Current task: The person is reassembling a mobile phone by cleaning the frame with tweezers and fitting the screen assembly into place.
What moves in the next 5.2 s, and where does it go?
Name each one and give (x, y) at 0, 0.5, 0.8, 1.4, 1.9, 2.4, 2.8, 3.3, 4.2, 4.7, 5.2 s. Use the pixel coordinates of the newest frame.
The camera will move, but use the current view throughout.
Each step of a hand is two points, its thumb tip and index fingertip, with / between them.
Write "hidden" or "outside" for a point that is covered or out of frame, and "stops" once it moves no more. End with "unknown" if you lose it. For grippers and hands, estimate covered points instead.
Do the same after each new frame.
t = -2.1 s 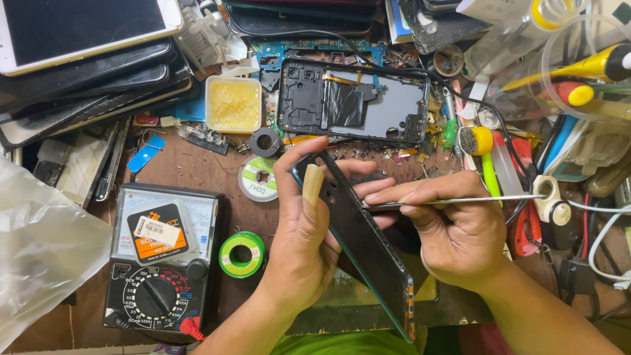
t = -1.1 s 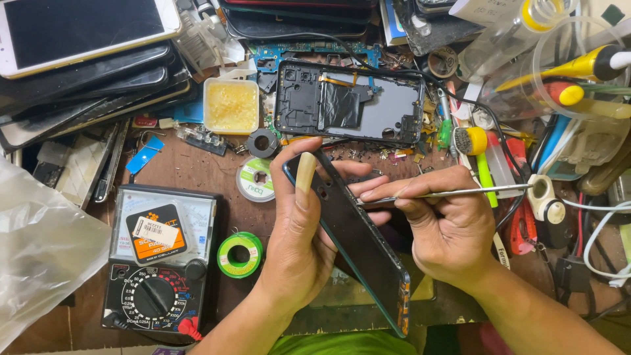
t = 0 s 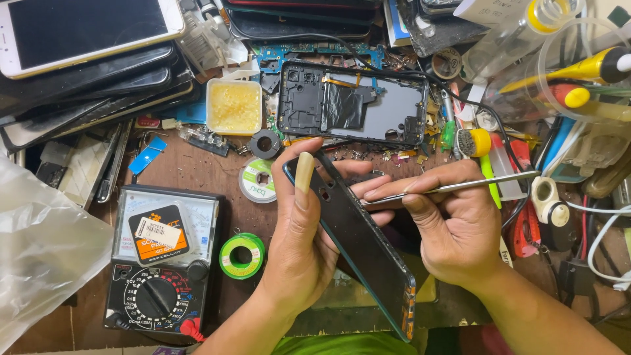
black phone back cover frame: (355, 242) (354, 244) (340, 252) (236, 289) (281, 278) (350, 283) (341, 286) (339, 285) (331, 272) (327, 276) (334, 265)
metal tweezers: (450, 188) (539, 169) (473, 208) (465, 202) stops
phone screen assembly with battery: (402, 237) (402, 237) (402, 237) (357, 265) (434, 236) (370, 284) (362, 286) (360, 285) (346, 278) (344, 281) (349, 271)
left hand: (306, 192)/(318, 149) (294, 204)/(310, 148) (265, 202)/(295, 153) (92, 310)/(157, 187) (181, 273)/(211, 185) (302, 243)/(310, 184) (301, 244)/(311, 182) (301, 256)/(314, 183) (322, 238)/(310, 182) (327, 264)/(307, 220) (335, 241)/(332, 221)
right hand: (410, 197)/(419, 186) (475, 182)/(475, 168) (476, 228)/(474, 184) (352, 301)/(380, 227) (466, 300)/(448, 206) (416, 320)/(368, 237) (387, 324)/(358, 243) (366, 321)/(355, 238) (370, 311)/(356, 233) (373, 265)/(384, 234) (381, 278)/(382, 259)

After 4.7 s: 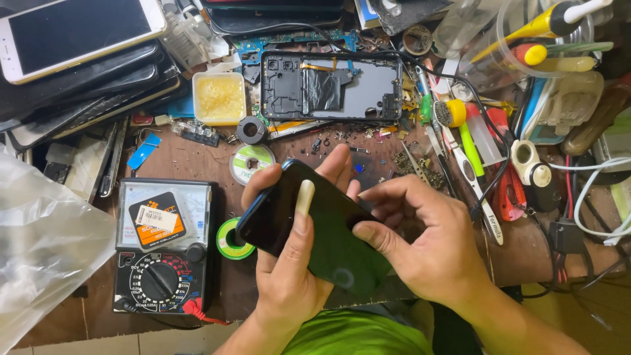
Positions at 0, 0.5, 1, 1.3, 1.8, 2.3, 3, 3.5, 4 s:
phone screen assembly with battery: (320, 232) (325, 226) (328, 224) (330, 222) stops
left hand: (303, 216)/(283, 180) (318, 208)/(315, 191) (302, 204)/(310, 186) (306, 200)/(322, 184) (308, 198)/(322, 180) (311, 195)/(324, 174) stops
right hand: (357, 228)/(367, 201) (360, 233)/(360, 216) (353, 229)/(357, 208) (358, 226)/(380, 198) (356, 226)/(375, 207) (357, 223)/(381, 199) (358, 223)/(380, 199) (358, 224)/(376, 205) (359, 223)/(385, 206)

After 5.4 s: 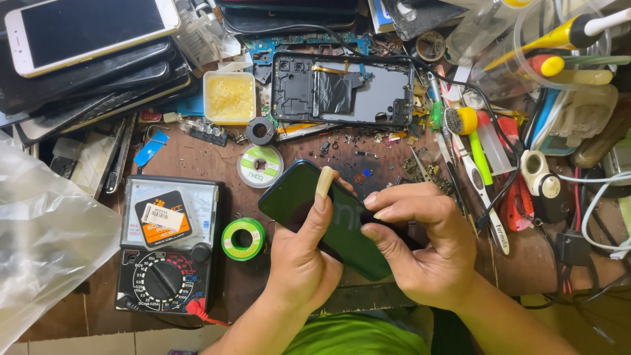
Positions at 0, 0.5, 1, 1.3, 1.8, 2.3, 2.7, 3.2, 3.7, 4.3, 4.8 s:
black phone back cover frame: hidden hidden hidden hidden (327, 219) (304, 225) (304, 214) (316, 218) (349, 234) (358, 244) (331, 210)
phone screen assembly with battery: (339, 221) (337, 222) (339, 221) (338, 221) (332, 216) (313, 208) (309, 189) (319, 194) (348, 201) (357, 206) (332, 186)
left hand: (322, 197)/(335, 176) (321, 200)/(334, 177) (324, 197)/(336, 176) (324, 197)/(336, 173) (310, 186)/(327, 164) (251, 182)/(218, 141) (233, 161)/(232, 143) (254, 170)/(233, 157) (250, 260)/(250, 209) (302, 249)/(301, 186) (266, 187)/(246, 164)
right hand: (371, 227)/(389, 214) (370, 230)/(391, 214) (371, 229)/(391, 214) (370, 230)/(387, 216) (385, 214)/(396, 197) (378, 244)/(371, 187) (418, 253)/(403, 171) (423, 252)/(381, 174) (404, 237)/(422, 151) (361, 245)/(429, 136) (405, 247)/(418, 150)

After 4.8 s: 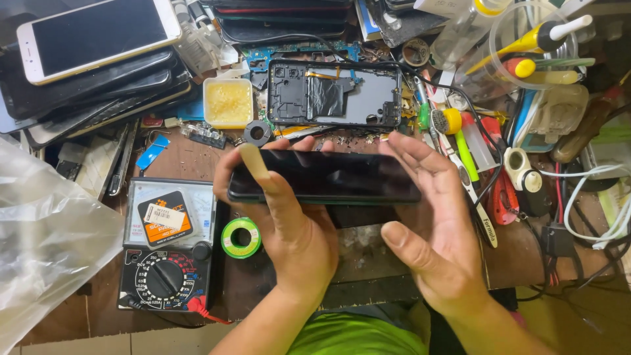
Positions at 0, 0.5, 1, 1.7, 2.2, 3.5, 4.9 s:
black phone back cover frame: (325, 199) (341, 201) (351, 201) (343, 194) (343, 199) (322, 186) (307, 206)
phone screen assembly with battery: (325, 177) (353, 183) (367, 194) (368, 175) (367, 175) (418, 145) (423, 156)
left hand: (265, 177)/(246, 160) (296, 129)/(298, 99) (337, 144)/(307, 85) (341, 133)/(319, 93) (344, 141)/(324, 100) (240, 161)/(252, 129) (197, 180)/(249, 127)
right hand: (393, 229)/(404, 144) (378, 243)/(361, 172) (376, 235)/(353, 156) (401, 217)/(371, 151) (382, 212)/(374, 175) (456, 165)/(444, 131) (463, 176)/(452, 149)

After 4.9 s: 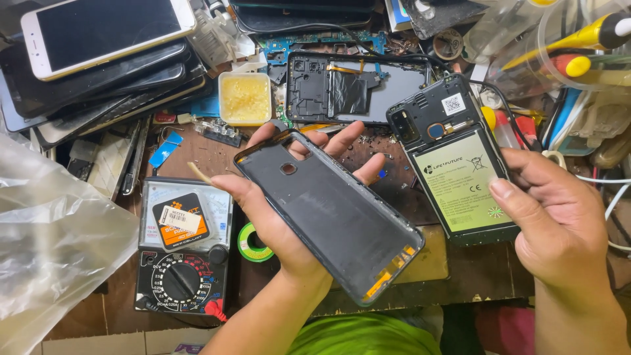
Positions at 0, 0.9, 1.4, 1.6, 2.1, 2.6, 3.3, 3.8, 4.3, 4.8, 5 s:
black phone back cover frame: (330, 215) (328, 201) (315, 208) (317, 217) (329, 212) (363, 207) (371, 206) (370, 200) stops
phone screen assembly with battery: (454, 160) (458, 158) (442, 188) (429, 211) (413, 223) (437, 225) stops
left hand: (214, 186)/(269, 128) (229, 195)/(252, 135) (211, 204)/(229, 144) (210, 181)/(232, 132) (251, 156)/(272, 104) (329, 141)/(337, 106) (379, 184)/(345, 111) (385, 179)/(352, 108) (380, 175)/(350, 110) (381, 175)/(349, 111) (382, 170)/(348, 114)
right hand: (498, 184)/(486, 152) (504, 182)/(481, 154) (469, 205)/(481, 180) (455, 232)/(457, 207) (410, 271)/(407, 251) (415, 266)/(409, 259) (432, 193)/(429, 170) (402, 189)/(400, 169) (401, 189)/(401, 170) (402, 189)/(401, 170) (400, 186)/(397, 165)

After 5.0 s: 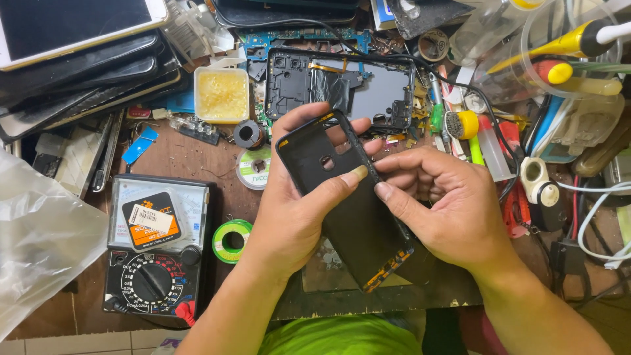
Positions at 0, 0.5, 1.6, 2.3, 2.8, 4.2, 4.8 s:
black phone back cover frame: (345, 203) (354, 200) (320, 190) (335, 195) (339, 192) stops
metal tweezers: hidden hidden (460, 189) (500, 98) (442, 136) (429, 147) (427, 147)
left hand: (358, 175)/(326, 115) (329, 161)/(329, 94) (274, 136)/(270, 94) (296, 135)/(293, 94) (304, 138)/(301, 96) (308, 138)/(307, 96) (308, 137)/(307, 97)
right hand: (380, 190)/(378, 169) (377, 187)/(390, 162) (461, 201)/(480, 209) (420, 150)/(476, 89) (380, 161)/(394, 147) (370, 163)/(377, 158) (368, 164)/(376, 161)

